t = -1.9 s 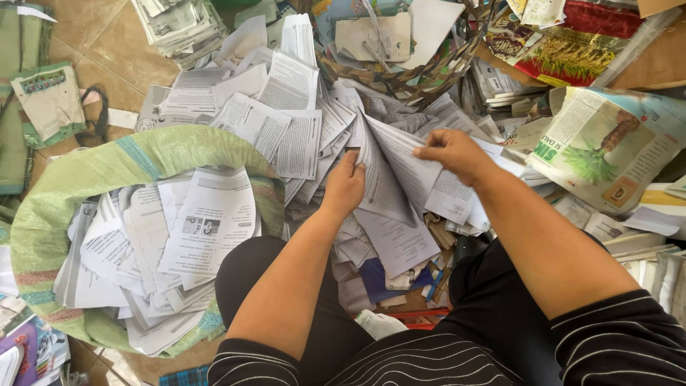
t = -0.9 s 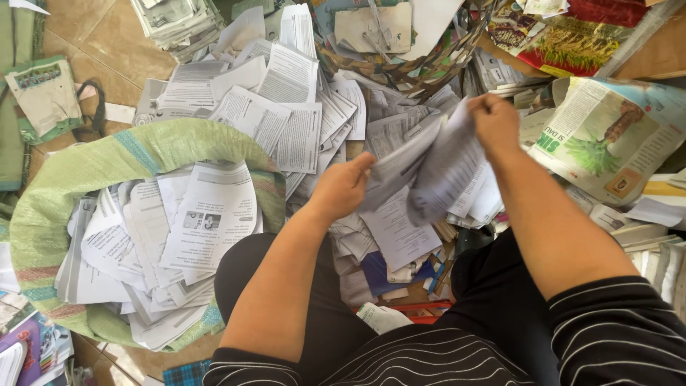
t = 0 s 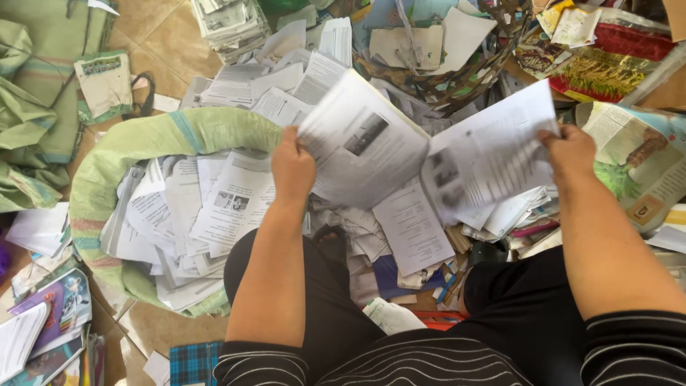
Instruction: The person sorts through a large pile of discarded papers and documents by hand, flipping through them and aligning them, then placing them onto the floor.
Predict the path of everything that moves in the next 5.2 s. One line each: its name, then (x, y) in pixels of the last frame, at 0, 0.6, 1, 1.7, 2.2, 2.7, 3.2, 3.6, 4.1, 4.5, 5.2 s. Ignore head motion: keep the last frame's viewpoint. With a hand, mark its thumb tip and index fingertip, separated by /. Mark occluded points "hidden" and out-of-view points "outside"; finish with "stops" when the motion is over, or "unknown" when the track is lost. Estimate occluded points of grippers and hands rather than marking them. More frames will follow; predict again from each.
white printed booklet: (362, 142) (395, 176) (395, 209) (407, 143) (418, 149) (419, 134) (421, 146) (424, 154) (420, 154) stops
printed page with small photo: (491, 153) (452, 115) (364, 95) (217, 87) stops
left hand: (301, 142)/(304, 127) (383, 197)/(387, 185) (391, 205)/(395, 197) (411, 152)/(414, 147) (422, 150)/(423, 144) (423, 146)/(421, 135) (427, 157)/(423, 146) (427, 163)/(420, 153) (419, 160)/(417, 154) stops
right hand: (539, 133)/(545, 131) (487, 113)/(484, 109) (388, 89)/(385, 83) (411, 176)/(416, 156) (421, 168)/(428, 151) (428, 166)/(428, 144) (437, 172)/(428, 147) (431, 161)/(424, 150) (424, 172)/(419, 152) (422, 176)/(426, 149) (423, 179)/(422, 150)

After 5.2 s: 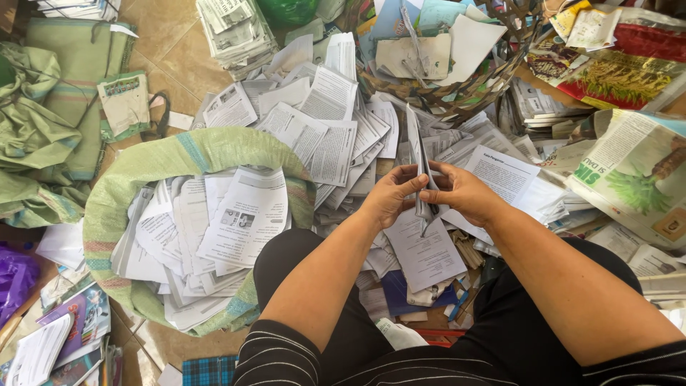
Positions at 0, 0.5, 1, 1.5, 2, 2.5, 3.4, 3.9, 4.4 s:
white printed booklet: (420, 166) (421, 169) (419, 165) (418, 164) (418, 165) (418, 167) (430, 205) (422, 197) (373, 179)
printed page with large number 10: hidden hidden hidden hidden hidden hidden (469, 215) (484, 198) (426, 159)
left hand: (422, 176)/(421, 168) (422, 178)/(420, 170) (420, 177)/(420, 169) (421, 177)/(419, 169) (422, 179)/(420, 170) (417, 182)/(416, 181) (417, 215)/(421, 207) (385, 201)/(385, 193) (365, 181)/(363, 170)
right hand: (424, 194)/(425, 164) (422, 193)/(421, 164) (425, 193)/(421, 165) (427, 191)/(423, 164) (430, 191)/(425, 165) (435, 195)/(422, 167) (462, 171)/(468, 166) (510, 154)/(510, 155) (474, 180)/(469, 179)

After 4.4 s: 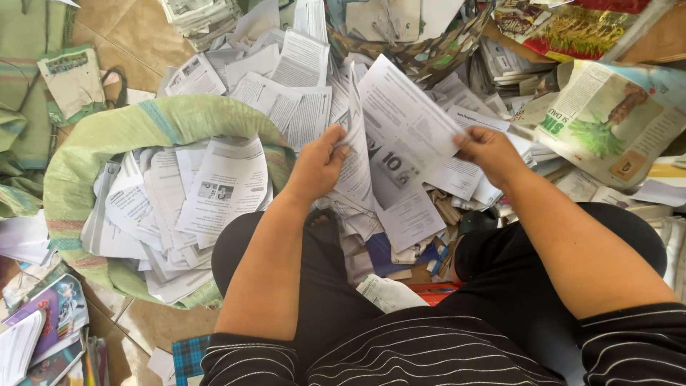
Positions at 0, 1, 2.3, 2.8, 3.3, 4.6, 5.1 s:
white printed booklet: (354, 145) (333, 166) (388, 178) (397, 144) stops
printed page with large number 10: (405, 127) (517, 90) (331, 116) stops
left hand: (346, 148)/(343, 137) (319, 152)/(321, 137) (391, 182)/(390, 172) (404, 156)/(402, 152) stops
right hand: (454, 143)/(449, 142) (590, 97)/(590, 100) (400, 105)/(407, 85) (403, 174)/(406, 158) (408, 170)/(405, 156) stops

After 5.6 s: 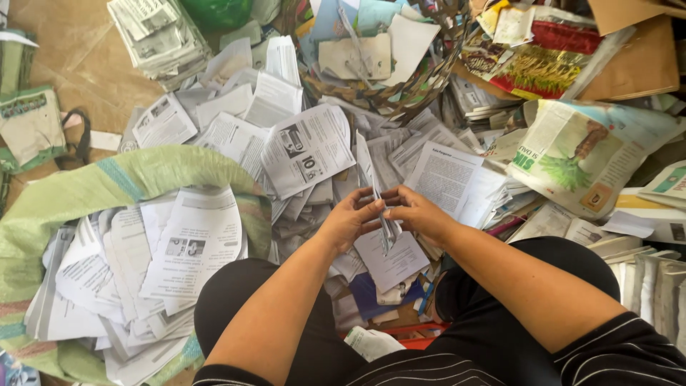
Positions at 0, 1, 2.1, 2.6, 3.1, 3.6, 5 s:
white printed booklet: (374, 191) (373, 194) (392, 207) (386, 204) (379, 206) (374, 179) (365, 193)
printed page with two photos: hidden hidden hidden (419, 225) (424, 198) (469, 195) (288, 131)
left hand: (379, 202)/(376, 190) (378, 202)/(375, 193) (367, 219)/(368, 207) (367, 221)/(370, 213) (359, 217)/(361, 210) (328, 189)/(324, 172) (367, 215)/(372, 202)
right hand: (388, 212)/(382, 197) (380, 213)/(378, 202) (389, 207)/(396, 183) (410, 179)/(413, 179) (425, 170)/(424, 171) (512, 135)/(514, 138) (327, 104)/(344, 86)

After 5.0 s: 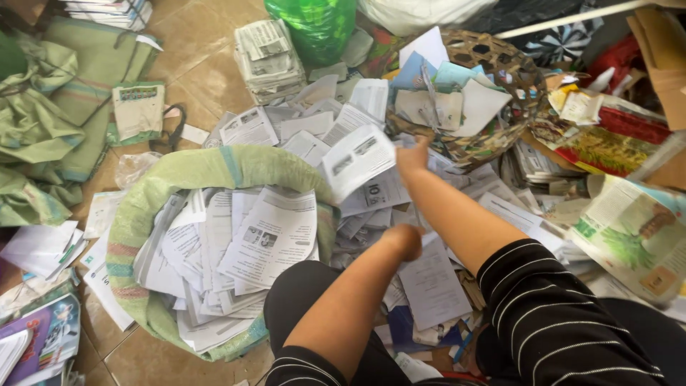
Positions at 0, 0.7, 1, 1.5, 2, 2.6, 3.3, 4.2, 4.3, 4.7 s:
white printed booklet: (421, 231) (336, 103) (363, 158) (404, 200) (453, 242) (448, 244) (453, 239) (458, 234) (459, 241) (440, 247)
printed page with two photos: (358, 161) (342, 164) (335, 166) (321, 169) stops
left hand: (420, 252)/(425, 240) (501, 254)/(495, 227) (408, 198)/(391, 173) (410, 200)/(400, 181) (456, 226)/(449, 222) (454, 232)/(438, 224) (459, 238)/(452, 232) (461, 240)/(454, 234) (461, 239)/(455, 234) (430, 236)/(430, 225)
right hand: (398, 146)/(417, 135) (300, 181)/(299, 175) (265, 192)/(258, 182) (438, 231)/(448, 200) (461, 248)/(458, 234) (457, 252)/(450, 238) (461, 253)/(454, 237) (467, 259)/(457, 240) (473, 259)/(457, 238) (466, 240)/(461, 231)

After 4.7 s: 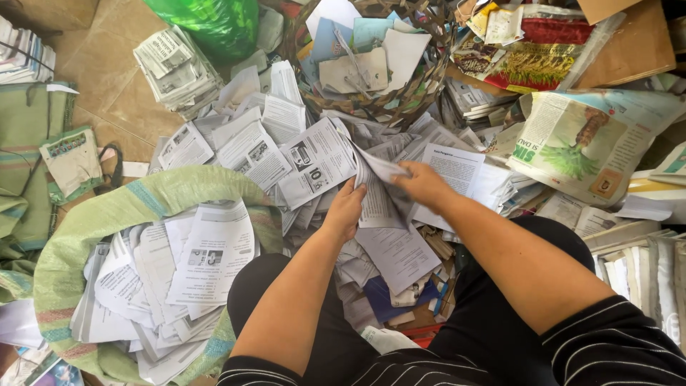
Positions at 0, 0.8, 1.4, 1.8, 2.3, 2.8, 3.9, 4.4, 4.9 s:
white printed booklet: (375, 193) (391, 183) (387, 191) (360, 174) (306, 163) (394, 254) (377, 180) (375, 187) (374, 186)
printed text page with illustration: hidden (412, 214) (432, 187) (458, 184) (505, 157) (393, 157) (269, 164) stops
left hand: (364, 185)/(365, 176) (375, 202)/(378, 194) (369, 201)/(373, 191) (317, 183)/(314, 170) (261, 180)/(258, 171) (373, 243)/(385, 232) (383, 188)/(386, 189) (380, 190)/(376, 186) (380, 189)/(377, 185)
right hand: (392, 179)/(390, 172) (398, 183)/(407, 159) (430, 143)/(433, 146) (488, 125)/(488, 128) (586, 122)/(581, 123) (413, 131)/(416, 131) (385, 203)/(387, 190) stops

